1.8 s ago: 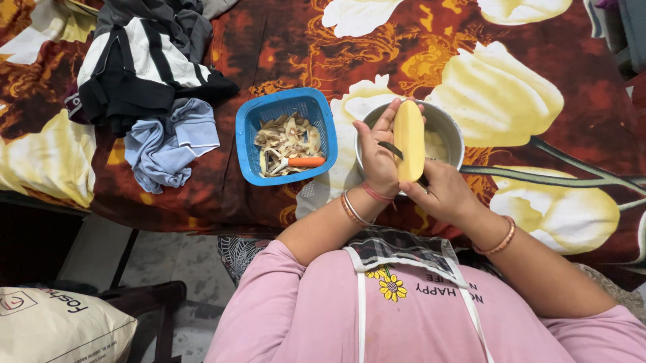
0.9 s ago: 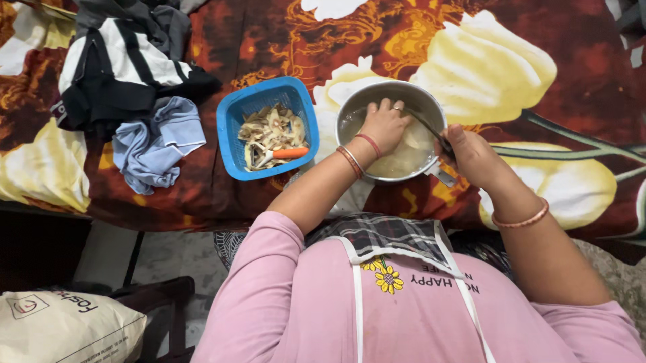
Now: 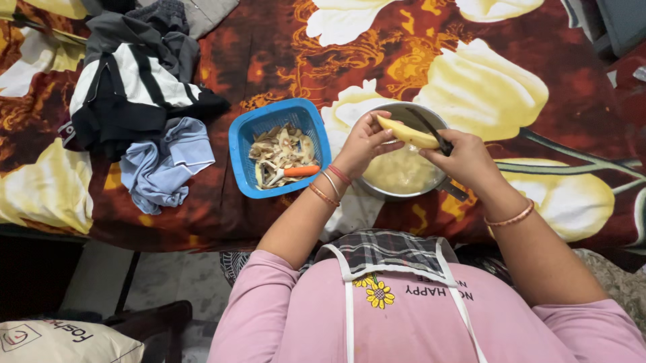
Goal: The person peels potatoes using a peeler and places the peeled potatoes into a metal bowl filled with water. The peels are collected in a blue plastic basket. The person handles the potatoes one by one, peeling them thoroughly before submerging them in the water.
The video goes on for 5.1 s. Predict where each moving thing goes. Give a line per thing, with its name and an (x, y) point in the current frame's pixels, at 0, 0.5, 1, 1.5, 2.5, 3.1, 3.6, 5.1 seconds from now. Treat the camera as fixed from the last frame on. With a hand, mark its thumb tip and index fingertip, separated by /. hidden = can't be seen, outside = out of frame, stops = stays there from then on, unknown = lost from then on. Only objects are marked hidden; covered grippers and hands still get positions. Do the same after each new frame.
small dark-bladed knife: (432, 132) (427, 131) (421, 137) (421, 136) (413, 150) (413, 141) (419, 138) (406, 142)
long peeled potato wedge: (407, 133) (399, 138) (401, 141) (401, 144) (406, 149) (406, 152) (406, 153) (409, 157)
left hand: (389, 130)/(390, 116) (380, 129)/(383, 115) (382, 133)/(388, 120) (384, 136)/(389, 126) (390, 145)/(398, 136) (392, 147)/(401, 143) (393, 148)/(407, 144) (398, 160)/(409, 153)
right hand: (423, 155)/(430, 139) (417, 155)/(431, 125) (414, 159)/(434, 149) (408, 165)/(434, 153) (410, 161)/(424, 159) (409, 160)/(432, 160) (406, 164)/(435, 157) (403, 165)/(422, 157)

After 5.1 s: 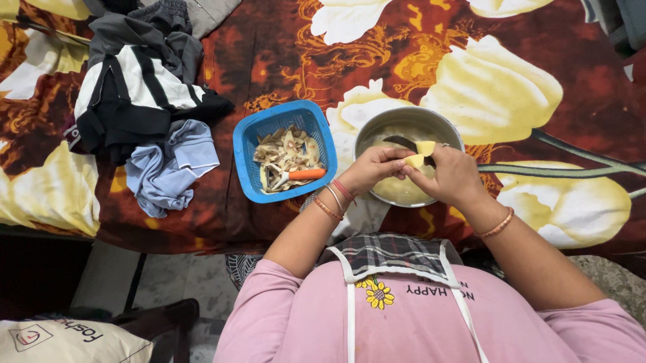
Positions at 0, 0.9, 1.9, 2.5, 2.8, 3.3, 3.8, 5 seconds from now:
peeled potato wedge: hidden hidden (393, 158) (408, 153) (408, 154) (412, 156) (411, 157) (404, 157)
left hand: (402, 162)/(413, 156) (389, 163)/(395, 150) (377, 166)/(379, 162) (403, 159)/(412, 144) (403, 159)/(409, 150) stops
right hand: (406, 168)/(426, 160) (424, 145)/(426, 164) (418, 148)/(431, 162) (416, 158)/(435, 158) (417, 157)/(435, 163) (413, 161)/(431, 161) (408, 164)/(432, 159) (413, 159)/(426, 163)

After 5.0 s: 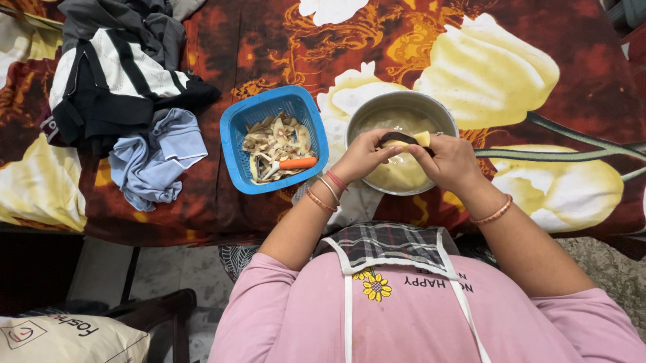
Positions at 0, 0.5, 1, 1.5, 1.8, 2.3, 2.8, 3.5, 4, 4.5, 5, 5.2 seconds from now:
small dark-bladed knife: (408, 140) (408, 134) (409, 135) (401, 144) (405, 135) (395, 149) (410, 134) (421, 118) (427, 127) (422, 128) (415, 135) (419, 135)
left hand: (401, 150)/(403, 139) (400, 149)/(407, 140) (397, 146)/(403, 140) (396, 150)/(407, 138) (395, 151)/(406, 143) (390, 150)/(403, 131) (382, 176)/(384, 153) (395, 158)/(394, 134) (400, 152)/(399, 129) (400, 153)/(394, 133) stops
right hand: (409, 147)/(422, 151) (406, 152)/(420, 143) (407, 149)/(428, 151) (404, 152)/(421, 153) (400, 157)/(423, 146) (404, 152)/(419, 160) (424, 130)/(424, 152) (429, 129)/(432, 144) (419, 143)/(438, 145) (419, 140)/(428, 142) (415, 145)/(428, 149) (415, 144)/(433, 151)

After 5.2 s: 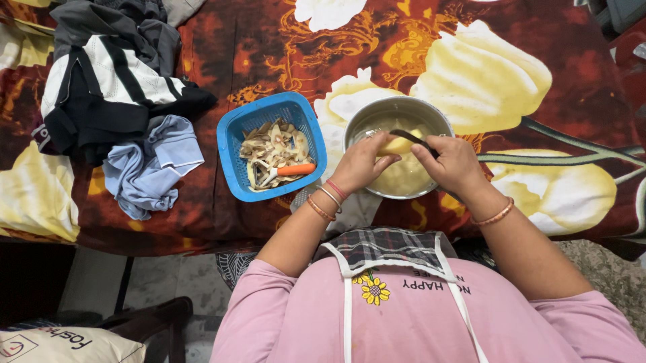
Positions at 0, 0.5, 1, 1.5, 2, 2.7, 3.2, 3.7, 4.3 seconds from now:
small dark-bladed knife: (415, 140) (407, 146) (410, 141) (407, 143) (407, 134) (407, 141) (410, 140) (409, 146) (402, 151)
peeled potato wedge: (398, 146) (395, 150) (404, 151) (397, 149) (404, 148) (405, 152) (406, 152) (401, 144) (411, 152)
left hand: (399, 158)/(389, 134) (399, 161)/(396, 139) (401, 162)/(397, 146) (401, 158)/(403, 143) (400, 160)/(399, 145) (398, 165)/(401, 146) (398, 162)/(403, 148) (397, 157)/(405, 142) (401, 162)/(405, 148)
right hand: (412, 150)/(429, 156) (409, 154)/(424, 159) (402, 161)/(430, 158) (406, 155)/(417, 152) (407, 154)/(419, 152) (405, 157)/(426, 158) stops

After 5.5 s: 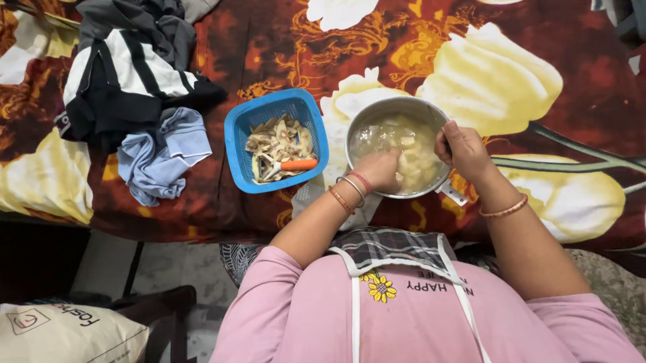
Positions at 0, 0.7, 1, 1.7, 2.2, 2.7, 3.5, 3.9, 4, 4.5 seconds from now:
left hand: (399, 184)/(395, 155) (397, 176)/(404, 153) (395, 152)/(396, 132) (403, 169)/(404, 133) (410, 185)/(424, 147) (409, 154)/(414, 131) (388, 193)/(408, 176) (399, 186)/(418, 166) (408, 170)/(421, 155) (408, 132)/(420, 117)

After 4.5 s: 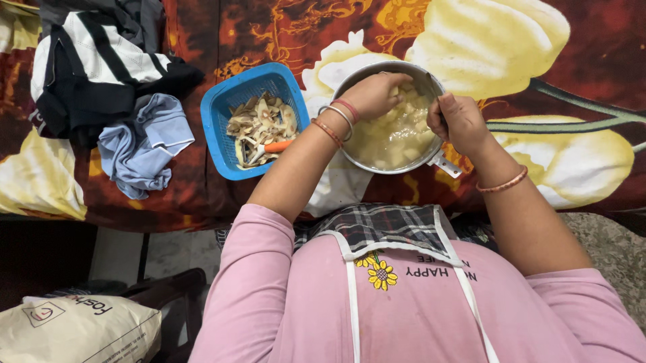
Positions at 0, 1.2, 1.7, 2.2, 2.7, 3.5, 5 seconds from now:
small dark-bladed knife: (435, 90) (432, 100) stops
left hand: (399, 99)/(412, 80) (398, 150)/(411, 139) (383, 114)/(388, 94) (379, 172)/(395, 152) (398, 143)/(405, 128) (425, 119)/(414, 107) (378, 133)/(380, 116)

